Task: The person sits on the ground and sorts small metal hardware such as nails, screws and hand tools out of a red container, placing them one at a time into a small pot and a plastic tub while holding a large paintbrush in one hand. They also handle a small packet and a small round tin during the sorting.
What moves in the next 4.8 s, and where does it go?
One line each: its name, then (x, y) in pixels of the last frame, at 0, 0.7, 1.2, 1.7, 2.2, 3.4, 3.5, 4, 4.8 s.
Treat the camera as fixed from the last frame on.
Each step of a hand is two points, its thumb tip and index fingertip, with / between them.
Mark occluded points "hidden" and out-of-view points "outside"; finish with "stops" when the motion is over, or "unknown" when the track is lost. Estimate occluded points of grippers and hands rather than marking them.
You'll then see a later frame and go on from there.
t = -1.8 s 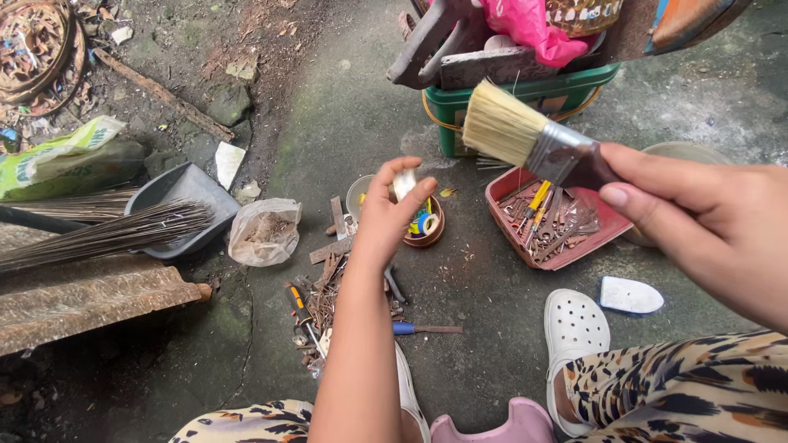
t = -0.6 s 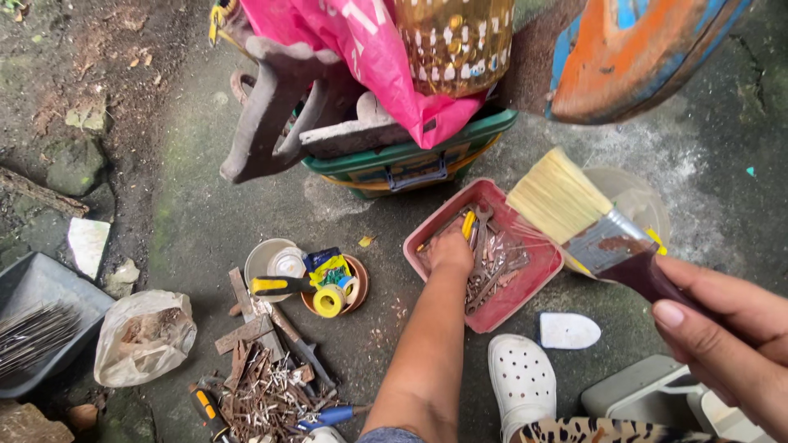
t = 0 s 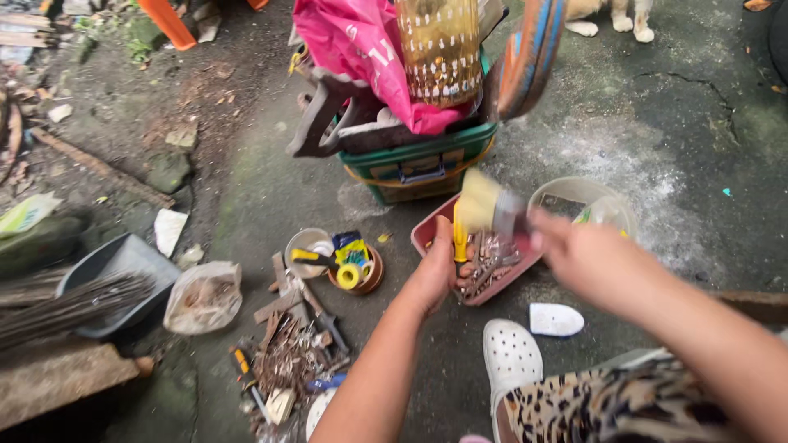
large paintbrush with dark handle: (511, 213) (393, 255) (345, 297) (397, 436) (362, 322) (431, 265) (433, 264) (436, 254) (555, 208)
yellow-handled screwdriver: (459, 236) (328, 296) (307, 342) (285, 350) (307, 317) (283, 262) (295, 265) (315, 263) (321, 265)
left hand: (441, 216)/(474, 238) (340, 262)/(371, 248) (302, 272)/(325, 246) (266, 284)/(309, 263) (294, 278)/(326, 246) (273, 253)/(267, 252) (289, 259)/(282, 260) (322, 268)/(309, 268) (464, 249)/(462, 249)
right hand: (533, 239)/(526, 217) (426, 288)/(410, 258) (386, 344)/(379, 299) (415, 420)/(398, 391) (396, 344)/(387, 313) (462, 274)/(452, 258) (470, 274)/(461, 260) (461, 266)/(460, 254) (587, 229)/(578, 219)

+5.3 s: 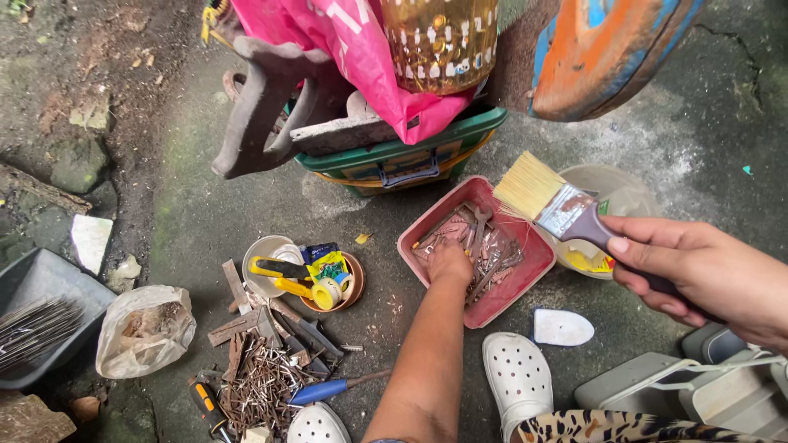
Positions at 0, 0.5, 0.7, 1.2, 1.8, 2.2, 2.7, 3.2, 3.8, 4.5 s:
large paintbrush with dark handle: (566, 212) (560, 207) (526, 260) (400, 380) (256, 413) (278, 385) (284, 245) (245, 298) (380, 314) (437, 295)
thin rusty metal tool with yellow band: (469, 242) (460, 222) (440, 226) (289, 303) (253, 424) (250, 397) (248, 362) (265, 384) (232, 292) (272, 273)
left hand: (474, 260)/(454, 246) (469, 231)/(467, 229) (439, 227)/(451, 211) (279, 326)/(301, 256) (183, 408)/(221, 334) (179, 432)/(262, 337) (208, 384)/(280, 326) (203, 389)/(280, 316) (242, 290)/(243, 276) (282, 278)/(270, 272)
right hand: (613, 244)/(593, 230) (601, 243)/(585, 222) (561, 290)/(546, 263) (468, 421)/(440, 363) outside/(322, 406) (367, 439)/(340, 362) (401, 314)/(380, 256) (362, 426)/(332, 352) (430, 355)/(414, 301) (489, 342)/(478, 293)

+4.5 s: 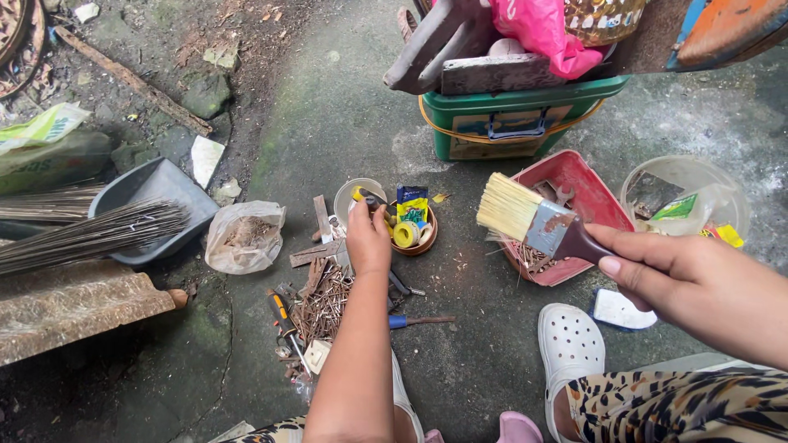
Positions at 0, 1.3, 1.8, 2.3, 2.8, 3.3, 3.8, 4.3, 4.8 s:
large paintbrush with dark handle: (550, 229) (673, 190) (581, 237) (529, 227) (506, 183) (473, 310) (498, 323) (468, 248) (497, 351)
rusty open-ended wrench: hidden (541, 203) (526, 224) (462, 255) (446, 251) (418, 228) (428, 242) (400, 248) (396, 241)
left hand: (380, 211)/(371, 204) (543, 210)/(556, 201) (527, 213)/(528, 183) (464, 228)/(481, 202) (434, 231)/(452, 199) (408, 219)/(410, 193) (416, 225)/(445, 200) (371, 201)/(404, 199) (356, 212)/(383, 208)
right hand: (599, 269)/(587, 236) (722, 241)/(702, 215) (625, 264)/(613, 249) (579, 265)/(560, 242) (543, 259)/(524, 231) (515, 329)/(494, 297) (532, 344)/(485, 299) (523, 292)/(506, 252) (535, 370)/(500, 329)

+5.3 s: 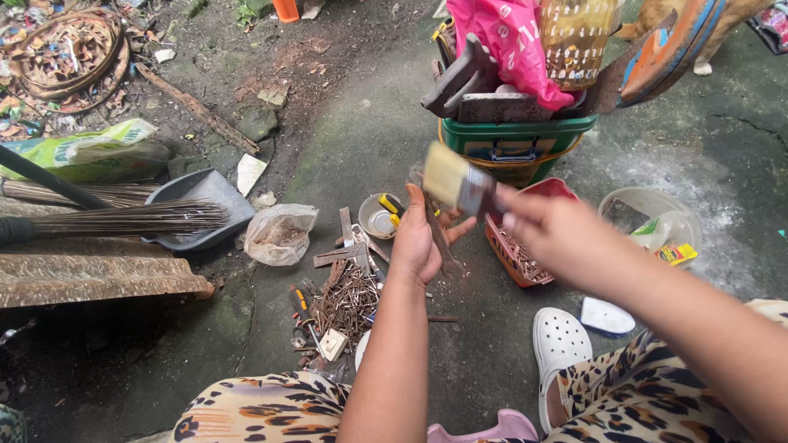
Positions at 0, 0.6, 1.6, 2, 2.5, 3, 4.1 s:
large paintbrush with dark handle: (474, 191) (489, 291) (477, 195) (518, 202) (519, 224) (531, 220) (614, 185)
rusty open-ended wrench: (435, 223) (442, 227) (435, 224) (379, 217) (397, 191) (412, 207) hidden
left hand: (408, 191)/(445, 188) (428, 191)/(459, 184) (408, 190)/(453, 203) (371, 185)/(374, 180) (387, 175)/(390, 173) (408, 196)/(407, 194) (526, 274)/(521, 272)
right hand: (510, 244)/(497, 215) (522, 304)/(498, 286) (494, 225)/(482, 197) (542, 220)/(532, 198) (554, 244)/(541, 228) (570, 241)/(556, 228) (660, 217)/(644, 205)

